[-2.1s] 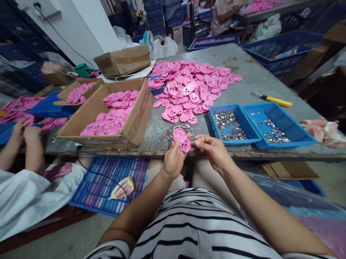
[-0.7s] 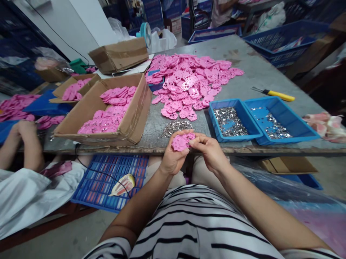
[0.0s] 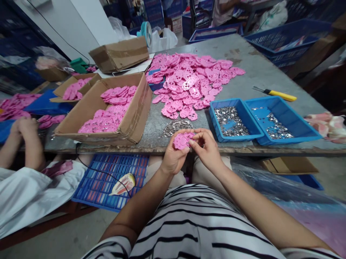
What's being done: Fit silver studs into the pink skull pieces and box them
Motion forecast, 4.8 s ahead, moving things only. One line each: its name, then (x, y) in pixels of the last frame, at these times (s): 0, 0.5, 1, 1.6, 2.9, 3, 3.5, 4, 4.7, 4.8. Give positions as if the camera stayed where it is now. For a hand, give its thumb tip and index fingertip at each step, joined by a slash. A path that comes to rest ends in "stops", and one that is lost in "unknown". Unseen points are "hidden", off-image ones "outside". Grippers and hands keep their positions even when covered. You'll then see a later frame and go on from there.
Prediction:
left hand: (193, 148)/(184, 132) (187, 143)/(180, 125) (187, 144)/(180, 130) (185, 145)/(185, 135) (197, 146)/(187, 140) (197, 148)/(187, 141) (194, 150)/(186, 143) (182, 135)/(184, 135) (178, 135)/(185, 132) (178, 136)/(183, 131)
right hand: (189, 141)/(192, 141) (213, 126)/(214, 129) (227, 131)/(226, 132) (227, 122)/(224, 124) (191, 145)/(199, 147) (189, 146)/(197, 149) (187, 147)/(195, 150) (188, 142)/(194, 149) stops

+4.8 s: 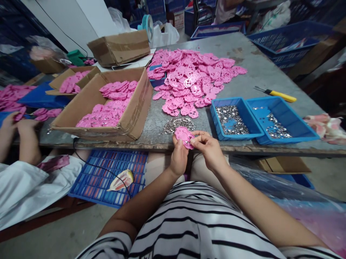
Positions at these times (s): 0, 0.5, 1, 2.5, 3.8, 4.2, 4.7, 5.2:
pink skull piece: (184, 137) (185, 137) (185, 137) (185, 139) (185, 140) (189, 140) (189, 145) (181, 137)
left hand: (180, 133)/(184, 128) (183, 136)/(184, 130) (185, 136)/(186, 130) (192, 146)/(185, 135) (192, 147)/(186, 136) (197, 141)/(190, 135) (202, 145)/(192, 140) (197, 139)/(183, 135)
right hand: (188, 139)/(193, 145) (189, 139)/(193, 144) (189, 139)/(194, 143) (226, 127)/(225, 128) (231, 120)/(232, 123) (222, 120)/(222, 123) (196, 145)/(199, 150) (191, 139)/(197, 143)

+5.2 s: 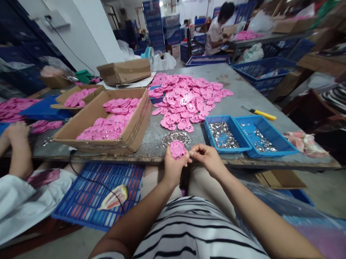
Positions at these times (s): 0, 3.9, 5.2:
pink skull piece: (178, 150) (171, 154) (181, 154)
left hand: (192, 152)/(179, 148) (188, 165)/(192, 161) (191, 160)/(183, 154)
right hand: (187, 152)/(192, 156) (237, 129)/(241, 132) (191, 157)/(194, 163)

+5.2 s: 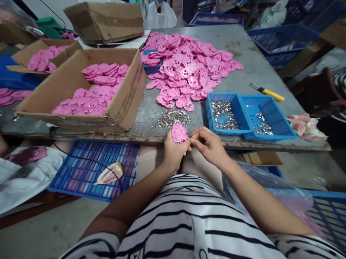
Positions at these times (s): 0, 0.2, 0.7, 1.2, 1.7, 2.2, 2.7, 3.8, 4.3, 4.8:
pink skull piece: (180, 134) (183, 137) (188, 142) (190, 142) (190, 142) (190, 142) (186, 142) (147, 84) (134, 65) (124, 59)
left hand: (190, 141)/(182, 135) (190, 143)/(185, 131) (189, 145)/(190, 126) (191, 145)/(192, 128) (191, 146)/(193, 128) (194, 148)/(193, 131) (190, 148)/(189, 133) unknown
right hand: (191, 138)/(193, 144) (191, 139)/(194, 146) (194, 141)/(199, 147) (193, 142)/(198, 148) (192, 143)/(200, 149) (193, 143)/(196, 147) (189, 142)/(190, 148) unknown

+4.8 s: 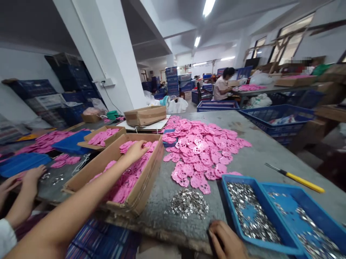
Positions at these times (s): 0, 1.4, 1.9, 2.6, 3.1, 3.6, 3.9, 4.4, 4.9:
blue tray full of studs: (253, 210) (253, 210) (253, 210) (253, 210) (253, 210) (257, 201) (252, 194) stops
blue tray with fewer studs: (305, 219) (305, 219) (305, 219) (305, 219) (309, 224) (311, 206) (303, 199) (306, 198) (306, 198)
left hand: (148, 149)/(146, 145) (134, 191)/(131, 176) (134, 200)/(133, 174) (131, 206)/(133, 175) (192, 209)/(206, 190) (185, 220)/(198, 203) (183, 217)/(195, 202) (184, 222)/(191, 207) (186, 228)/(191, 211)

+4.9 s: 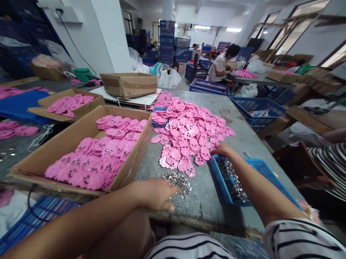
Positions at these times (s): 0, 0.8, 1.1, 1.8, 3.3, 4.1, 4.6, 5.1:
pink skull piece: hidden (187, 167) (183, 166) (163, 186) (169, 211) (160, 205) (141, 205) (149, 201)
pink skull piece: hidden hidden hidden hidden (179, 170) (187, 169) (195, 188) (195, 188)
blue tray full of studs: (230, 180) (230, 180) (230, 180) (230, 180) (230, 180) (230, 180) (226, 180) (223, 180)
blue tray with fewer studs: (268, 180) (268, 180) (268, 180) (268, 180) (268, 180) (268, 180) (261, 177) (254, 175)
left hand: (173, 211)/(178, 194) (185, 181)/(183, 155) (175, 171)/(179, 162) (165, 187)/(169, 181) (169, 217)/(168, 218) (164, 213)/(162, 212) (151, 210)/(148, 204) (158, 208)/(156, 199)

